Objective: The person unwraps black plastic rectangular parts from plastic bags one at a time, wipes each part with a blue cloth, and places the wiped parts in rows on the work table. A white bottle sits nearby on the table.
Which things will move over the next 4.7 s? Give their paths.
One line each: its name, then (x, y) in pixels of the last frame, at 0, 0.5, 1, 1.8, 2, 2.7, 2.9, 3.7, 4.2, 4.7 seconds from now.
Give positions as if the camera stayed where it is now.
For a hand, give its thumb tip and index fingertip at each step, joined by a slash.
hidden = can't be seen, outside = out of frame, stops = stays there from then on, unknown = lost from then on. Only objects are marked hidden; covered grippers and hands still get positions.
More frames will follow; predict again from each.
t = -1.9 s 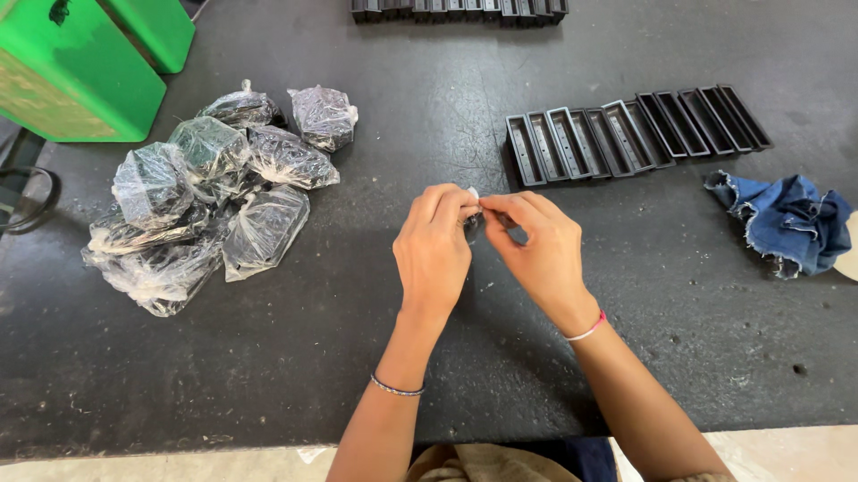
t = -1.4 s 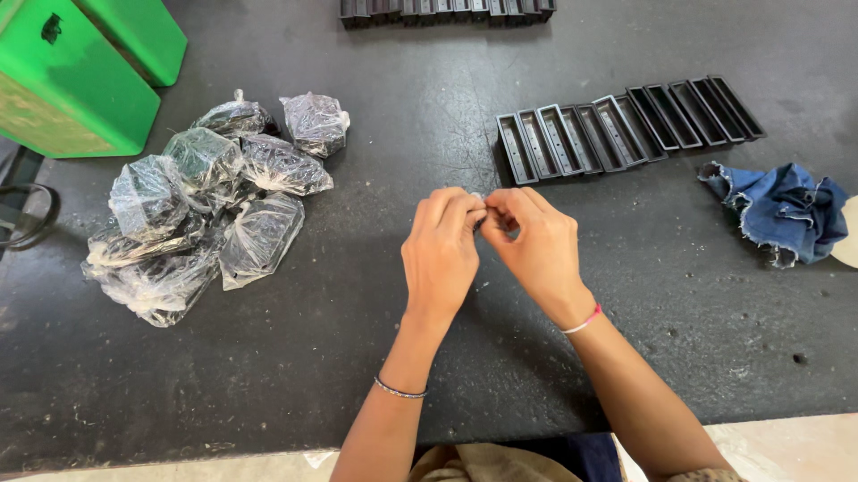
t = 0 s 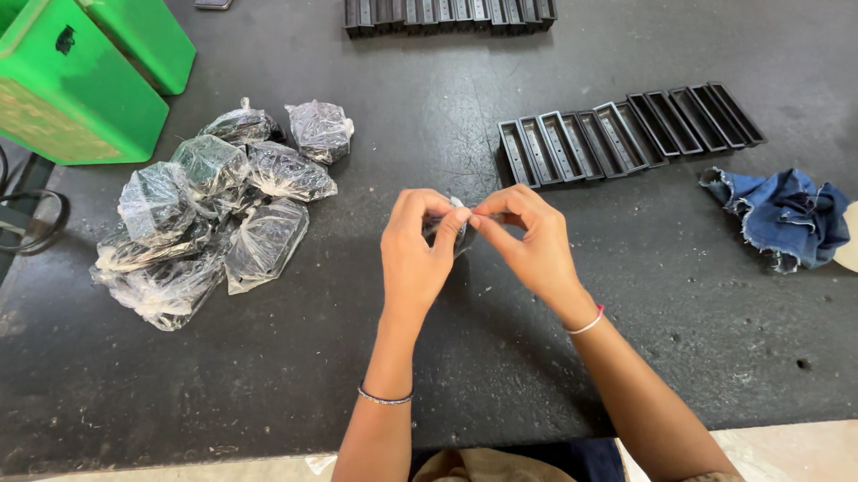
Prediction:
clear plastic bag: (453, 230) (445, 249) (457, 242) (459, 230) (459, 230) (469, 225) (465, 225) (466, 221) (480, 220) (482, 220)
left hand: (464, 208)/(448, 209) (442, 216)/(442, 214) (465, 213)/(440, 204) (469, 218)/(465, 210) (466, 215)/(463, 210) (478, 207)/(475, 207) (476, 208)/(471, 206) (475, 204)/(472, 202) (481, 205)/(479, 204) (483, 203)/(481, 200)
right hand: (474, 219)/(479, 212) (468, 231)/(466, 223) (478, 220)/(480, 213) (493, 203)/(494, 208) (487, 212)/(493, 202) (492, 221)/(492, 212) (489, 221)/(489, 209) (493, 219)/(490, 205) (504, 210)/(501, 204) (505, 215)/(502, 200)

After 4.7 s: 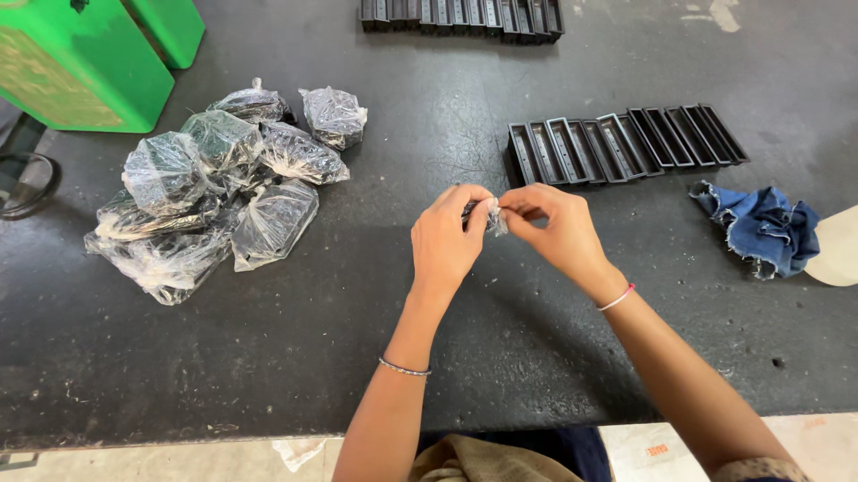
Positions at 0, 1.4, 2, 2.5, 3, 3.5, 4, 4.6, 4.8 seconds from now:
clear plastic bag: (484, 218) (480, 212) (476, 217) (476, 225) (459, 223) (462, 231) (462, 235) (471, 235) (475, 235)
left hand: (487, 201)/(486, 198) (483, 195)/(480, 194) (465, 196)/(464, 193) (467, 206)/(463, 204) (453, 201)/(451, 199) (460, 205)/(458, 204) (449, 207)/(460, 190) (465, 214)/(464, 208) (463, 215)/(470, 209)
right hand: (506, 214)/(504, 200) (500, 208)/(498, 195) (498, 205)/(491, 205) (496, 204)/(493, 205) (473, 226)/(475, 214) (491, 234)/(481, 221) (488, 220)/(489, 215) (491, 214)/(495, 209) (488, 226)/(493, 204)

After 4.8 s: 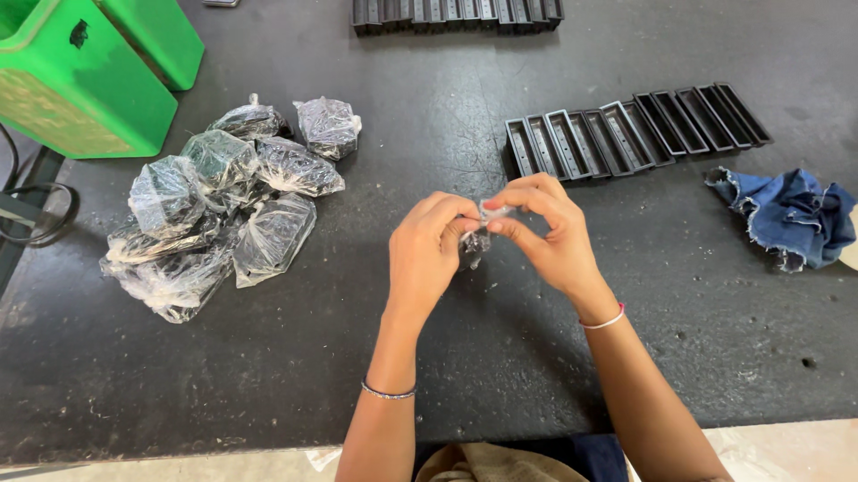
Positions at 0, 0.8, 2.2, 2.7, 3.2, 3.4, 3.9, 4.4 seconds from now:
clear plastic bag: (476, 237) (474, 245) (474, 242) (467, 239) (470, 231) (475, 235) (477, 229) (454, 240)
left hand: (462, 218)/(469, 211) (458, 207)/(454, 206) (469, 220)/(464, 204) (443, 195)/(441, 195) (444, 187)/(450, 190) (458, 194)/(449, 171) (474, 250)/(464, 221) (452, 257)/(440, 226)
right hand: (490, 226)/(493, 204) (500, 218)/(491, 211) (495, 216)/(494, 212) (490, 225)/(492, 222) (478, 241)/(485, 205) (487, 218)/(491, 211) (526, 192)/(529, 184) (494, 226)/(495, 218)

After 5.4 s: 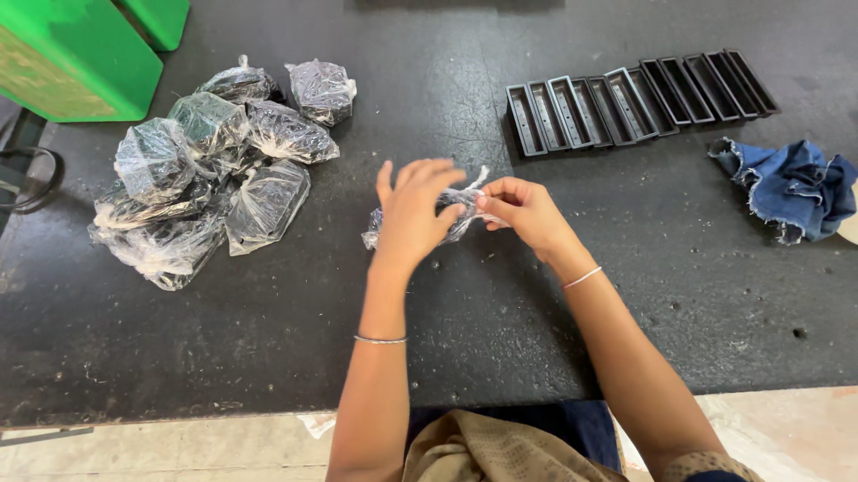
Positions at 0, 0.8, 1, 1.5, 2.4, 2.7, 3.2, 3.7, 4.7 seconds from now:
clear plastic bag: (440, 217) (434, 200) (448, 198) (445, 204) (445, 194) (446, 196) (427, 194) (428, 188) (374, 166)
black rectangular plastic part: hidden hidden hidden hidden hidden hidden (471, 185) (499, 116) (499, 116)
black rectangular plastic part: hidden hidden hidden hidden hidden hidden (408, 208) (414, 201) (475, 157)
left hand: (459, 210)/(459, 178) (414, 164)/(404, 162) (436, 168)/(429, 167) (423, 164)/(412, 158) (387, 180)/(382, 180) (408, 195)/(385, 186) (375, 193)/(361, 195) (370, 185)/(360, 193) (325, 187)/(317, 172)
right hand: (479, 200)/(476, 200) (482, 211)/(488, 209) (503, 176)/(509, 170) (477, 191)/(459, 157) (469, 189)/(460, 171) (470, 174)/(472, 170) (518, 182)/(522, 180) (527, 157)/(536, 150) (494, 163)/(506, 165)

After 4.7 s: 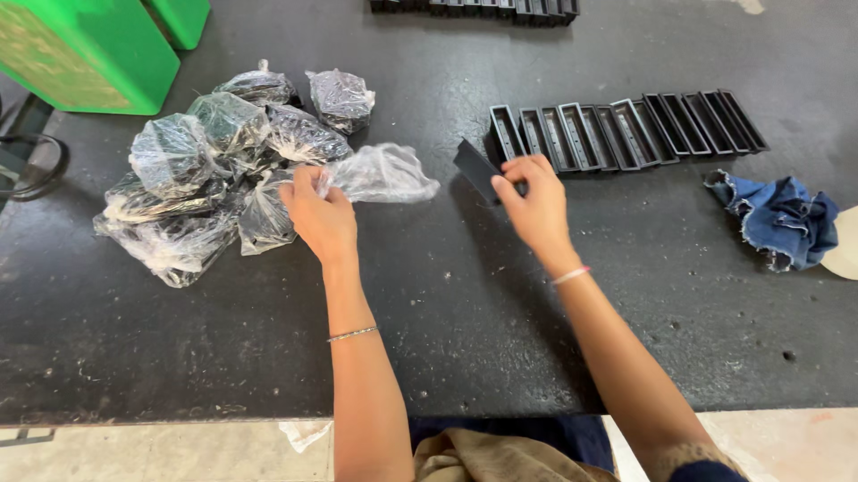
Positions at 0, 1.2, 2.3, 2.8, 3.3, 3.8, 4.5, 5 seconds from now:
clear plastic bag: (379, 177) (519, 209) (188, 462) (417, 91) (368, 197) (204, 336) outside hidden
black rectangular plastic part: (483, 174) (490, 142) stops
left hand: (329, 194)/(323, 178) (504, 233)/(527, 225) outside outside/(573, 480) (547, 476)/(557, 470) outside (401, 423)/(399, 414) (496, 440)/(505, 409)
right hand: (498, 181)/(509, 184) (526, 247)/(521, 208) (239, 461)/(183, 481) (434, 92)/(416, 80) (373, 220)/(357, 220) (244, 345)/(204, 352) outside (772, 427)/(793, 418)

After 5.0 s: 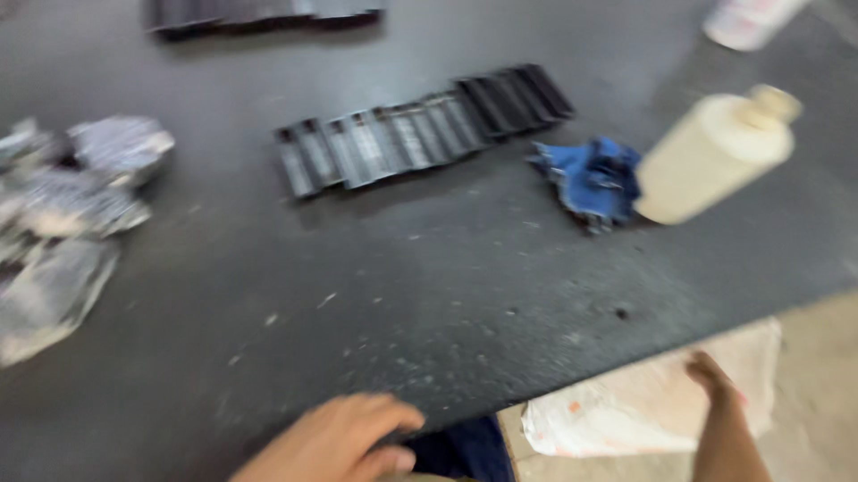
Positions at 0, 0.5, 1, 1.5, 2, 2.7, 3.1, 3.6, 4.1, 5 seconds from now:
black rectangular plastic part: (295, 162) (307, 159) (267, 194) stops
blue denim cloth: (591, 179) (591, 179) (582, 167) (582, 158) (428, 210) (399, 211) (378, 217) (756, 77) (743, 91) (762, 180)
white plastic bottle: (712, 158) (712, 158) (712, 158) (712, 158) (712, 158) (712, 158) (712, 158) (700, 156) (704, 159) (802, 89)
left hand: (395, 464)/(404, 426) (314, 154)/(296, 165) (260, 198)/(235, 186) (418, 198)/(415, 186) (420, 193)/(423, 190) (388, 197)/(421, 193) (381, 205)/(408, 196) (236, 184)/(205, 169) (238, 195)/(212, 180) (265, 188)/(247, 177)
right hand: (685, 356)/(701, 342) (702, 284)/(709, 275) (568, 189)/(598, 162) (615, 129)/(614, 125) (499, 175)/(512, 143) (422, 209)/(423, 188) (387, 246)/(380, 206) (773, 74)/(773, 69) (761, 94)/(763, 82) outside/(848, 86)

